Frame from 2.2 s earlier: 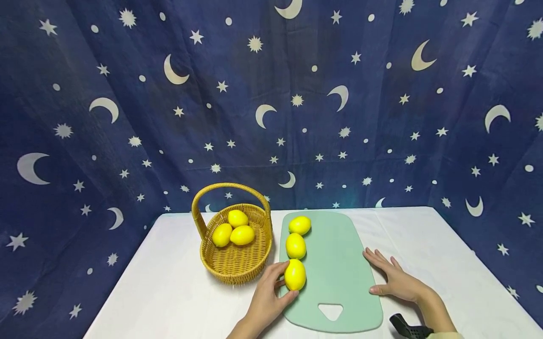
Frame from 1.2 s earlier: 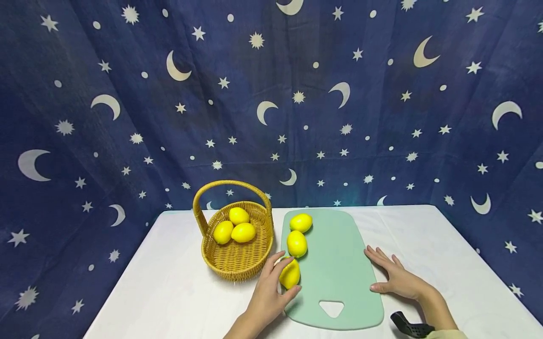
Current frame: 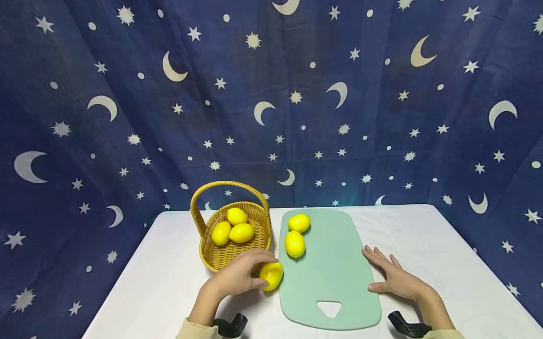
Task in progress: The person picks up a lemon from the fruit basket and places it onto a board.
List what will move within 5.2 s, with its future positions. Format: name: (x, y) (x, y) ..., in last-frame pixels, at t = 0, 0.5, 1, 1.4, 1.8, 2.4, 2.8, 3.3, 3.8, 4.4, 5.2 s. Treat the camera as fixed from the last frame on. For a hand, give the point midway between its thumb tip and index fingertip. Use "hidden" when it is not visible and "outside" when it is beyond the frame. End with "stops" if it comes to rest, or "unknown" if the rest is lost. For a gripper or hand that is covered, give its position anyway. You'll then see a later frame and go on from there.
yellow lemon: (271, 275) (273, 276) (282, 274) (302, 271) (306, 271) (326, 276) (326, 276) (333, 269) (328, 270) (305, 275) (305, 273)
left hand: (275, 274) (278, 282) (291, 278) (308, 276) (310, 275) (311, 277) (322, 284) (338, 277) (333, 274) (309, 278) (308, 275)

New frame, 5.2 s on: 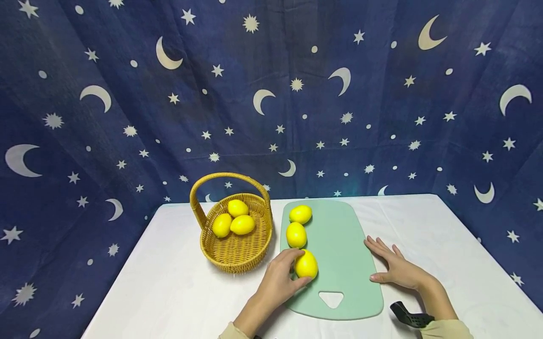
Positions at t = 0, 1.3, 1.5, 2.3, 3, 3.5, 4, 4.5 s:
yellow lemon: (243, 225) (243, 225) (243, 225) (248, 226) (248, 233) (252, 229) (271, 234) (287, 265)
left hand: (310, 267) (291, 243) (262, 223) (252, 224) (257, 232) (255, 227) (278, 234) (294, 265)

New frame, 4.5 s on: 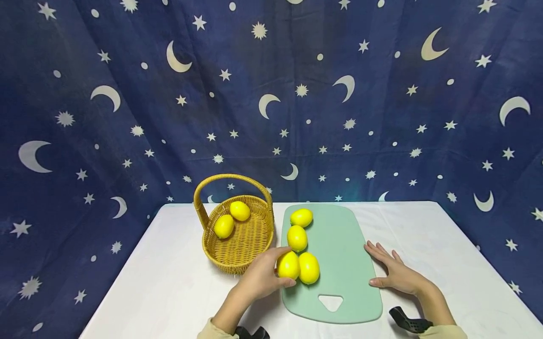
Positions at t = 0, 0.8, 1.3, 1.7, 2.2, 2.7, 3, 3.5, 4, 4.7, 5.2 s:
yellow lemon: (288, 266) (290, 267) (294, 266) (297, 266) (303, 267) (300, 268) (298, 269) (288, 267) stops

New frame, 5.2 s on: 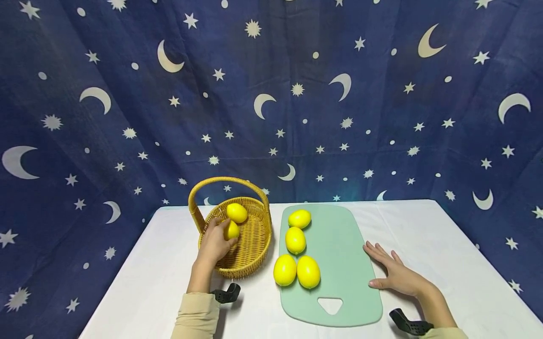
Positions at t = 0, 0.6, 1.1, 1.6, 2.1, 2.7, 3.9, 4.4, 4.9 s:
yellow lemon: (231, 231) (238, 234) (245, 241) (251, 245) (253, 242) (274, 243) (289, 236) (290, 238) (290, 240)
left hand: (234, 229) (241, 232) (248, 240) (253, 245) (255, 243) (276, 246) (291, 235) stops

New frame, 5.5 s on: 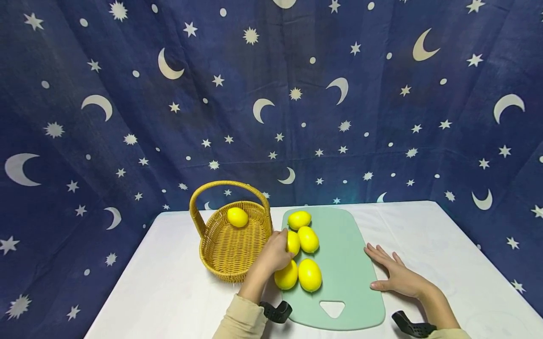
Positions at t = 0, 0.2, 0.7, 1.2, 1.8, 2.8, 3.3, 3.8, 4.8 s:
yellow lemon: (238, 218) (238, 218) (238, 218) (238, 218) (238, 218) (238, 218) (238, 218) (238, 216) (249, 228)
left hand: (292, 242) (292, 242) (295, 245) (295, 245) (288, 274) (276, 249) (240, 223) (246, 221) (251, 229)

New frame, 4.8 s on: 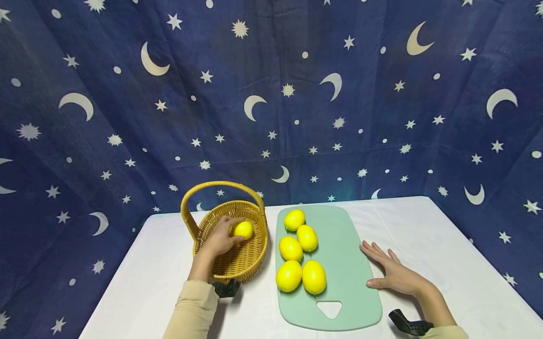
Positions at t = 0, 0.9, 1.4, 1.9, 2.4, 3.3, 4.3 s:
yellow lemon: (243, 230) (244, 240) (245, 240) (245, 238) (244, 239) (243, 242) (245, 234)
left hand: (245, 230) (251, 236) (251, 239) (251, 240) (251, 241) (250, 244) (252, 238)

